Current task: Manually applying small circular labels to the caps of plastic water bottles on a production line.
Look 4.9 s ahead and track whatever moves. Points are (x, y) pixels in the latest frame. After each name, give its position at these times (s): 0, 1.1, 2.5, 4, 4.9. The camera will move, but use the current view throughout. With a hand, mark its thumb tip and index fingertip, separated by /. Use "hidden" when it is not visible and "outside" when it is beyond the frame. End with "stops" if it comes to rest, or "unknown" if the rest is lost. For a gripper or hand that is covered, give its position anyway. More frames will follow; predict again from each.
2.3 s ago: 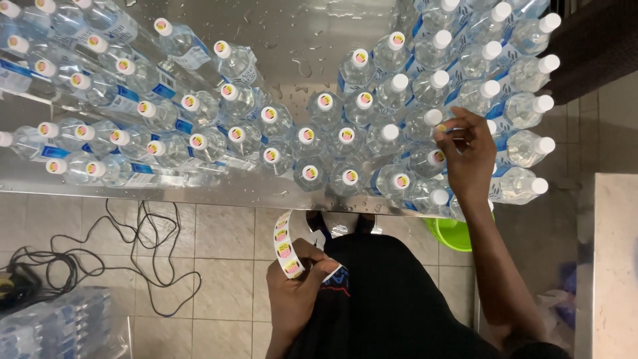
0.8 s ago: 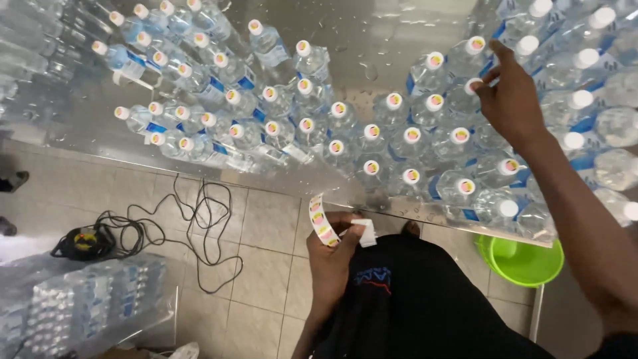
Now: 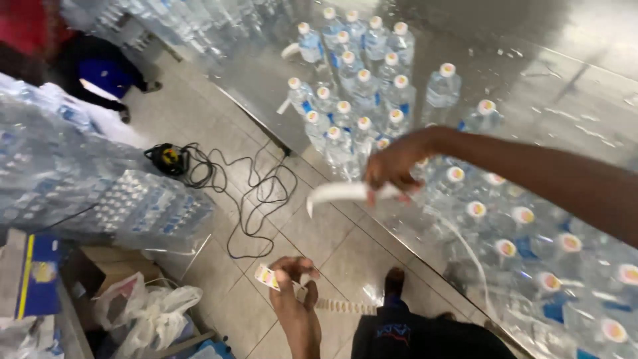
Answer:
white strip of round stickers: (269, 277) (418, 225) outside (517, 323) outside
left hand: (281, 266)/(294, 263) (424, 271)/(441, 264) outside (515, 329)/(507, 309) outside
right hand: (369, 187)/(371, 200) (414, 237)/(407, 229) outside (526, 340)/(560, 312) outside

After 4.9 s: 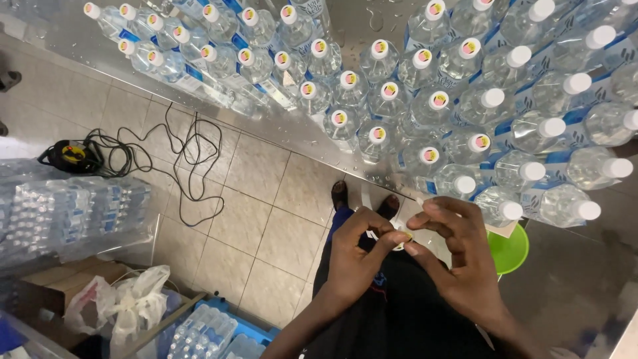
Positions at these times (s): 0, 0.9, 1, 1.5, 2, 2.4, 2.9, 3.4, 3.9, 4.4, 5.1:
white strip of round stickers: (401, 237) (346, 231) (337, 231) (339, 241) (353, 235) (374, 232) (372, 224) (340, 217) (330, 214) (337, 213) (338, 216)
left hand: (403, 232)/(392, 238) (349, 227)/(340, 232) (339, 228)/(334, 228) (338, 239)/(337, 234) (354, 232)/(345, 236) (375, 227)/(365, 232) (373, 217)/(364, 224) (340, 211)/(334, 218) (329, 210)/(325, 214) (336, 208)/(330, 216) (335, 212)/(331, 218)
right hand: (413, 244)/(427, 208) (357, 234)/(367, 217) (350, 235)/(359, 215) (349, 247)/(363, 232) (477, 209)/(520, 192) (468, 180)/(496, 157) (484, 145)/(512, 126) (496, 89)/(513, 62) (517, 54)/(544, 27) (517, 45)/(539, 11) (532, 2)/(533, 8)

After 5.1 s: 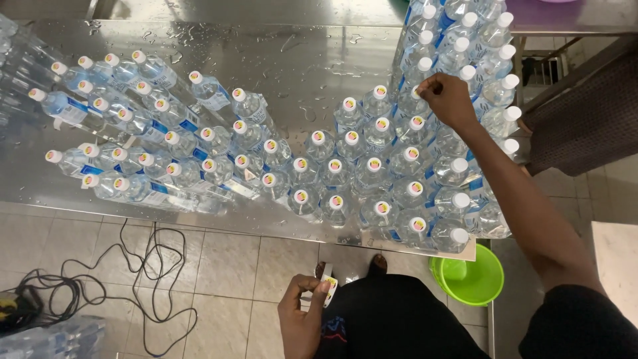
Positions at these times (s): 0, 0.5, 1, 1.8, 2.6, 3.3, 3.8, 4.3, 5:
white strip of round stickers: (329, 285) (333, 291) (307, 299) (283, 286) (283, 290) (324, 270) (347, 255) (359, 253) (358, 251)
left hand: (325, 282)/(323, 290) (331, 284)/(328, 290) (302, 290)/(305, 291) (272, 300)/(272, 280) (276, 293)/(281, 286) (318, 275)/(321, 273) (345, 258)/(343, 247) (359, 256)/(352, 258) (355, 255)/(357, 251)
right hand: (419, 89)/(421, 92) (417, 89)/(419, 72) (371, 189)/(362, 181) (288, 285)/(290, 273) (295, 294)/(286, 280) (329, 277)/(328, 254) (355, 261)/(352, 242) (370, 257)/(371, 243) (366, 251)/(362, 228)

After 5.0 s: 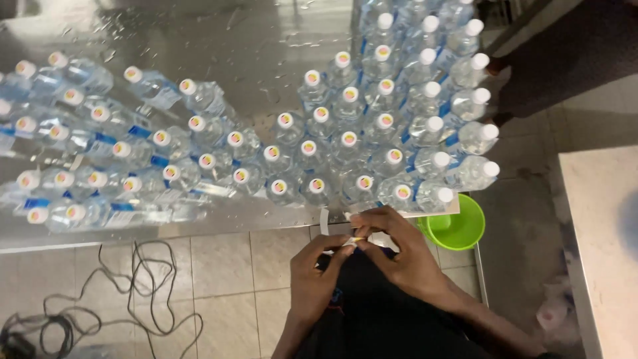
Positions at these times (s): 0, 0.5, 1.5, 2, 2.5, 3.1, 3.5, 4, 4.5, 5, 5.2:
white strip of round stickers: (352, 241) (340, 252) (321, 316) outside outside outside outside outside outside outside outside
left hand: (349, 245)/(350, 240) (336, 257)/(335, 256) (317, 319)/(318, 304) outside outside outside outside outside outside outside outside
right hand: (359, 240)/(351, 218) (352, 257)/(343, 239) (328, 326)/(327, 304) outside outside outside outside outside outside outside outside

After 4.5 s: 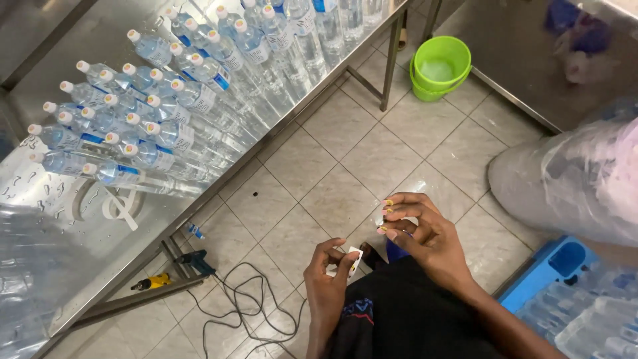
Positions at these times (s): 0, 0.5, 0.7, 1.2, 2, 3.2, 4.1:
white strip of round stickers: (352, 261) (340, 225) (347, 222) (361, 253) (362, 261) (345, 254) (334, 120)
round pink and yellow sticker: hidden (376, 187) (380, 184) (406, 229) (405, 237) (418, 212) outside
round pink and yellow sticker: hidden hidden hidden (407, 214) (407, 226) (422, 184) outside
round pink and yellow sticker: (387, 211) (378, 169) (384, 166) (405, 205) (408, 219) (425, 170) outside
round pink and yellow sticker: (388, 202) (378, 158) (382, 157) (410, 200) (410, 206) (446, 162) outside
left hand: (357, 253)/(346, 242) (342, 217)/(333, 209) (350, 216)/(341, 207) (367, 245)/(358, 237) (369, 254)/(361, 245) (351, 250)/(343, 241) (334, 114)/(329, 114)
right hand: (388, 233)/(388, 221) (384, 178)/(382, 161) (390, 175)/(388, 160) (411, 218)/(409, 209) (415, 224)/(413, 206) (493, 195)/(448, 166) outside

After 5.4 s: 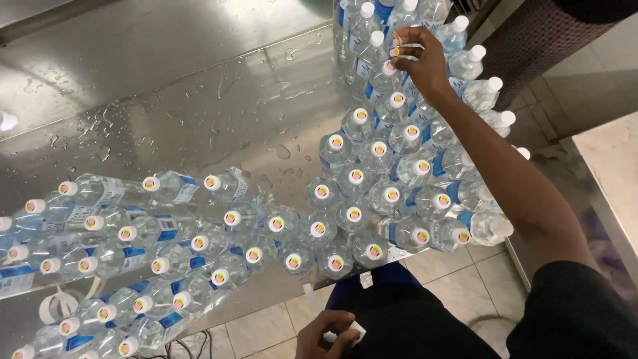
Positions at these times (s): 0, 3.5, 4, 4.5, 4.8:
white strip of round stickers: (353, 332) hidden hidden (352, 310) (383, 304)
round pink and yellow sticker: (390, 67) (393, 54) stops
round pink and yellow sticker: (394, 52) (381, 24) stops
round pink and yellow sticker: (396, 42) outside stops
round pink and yellow sticker: (397, 34) hidden hidden outside outside

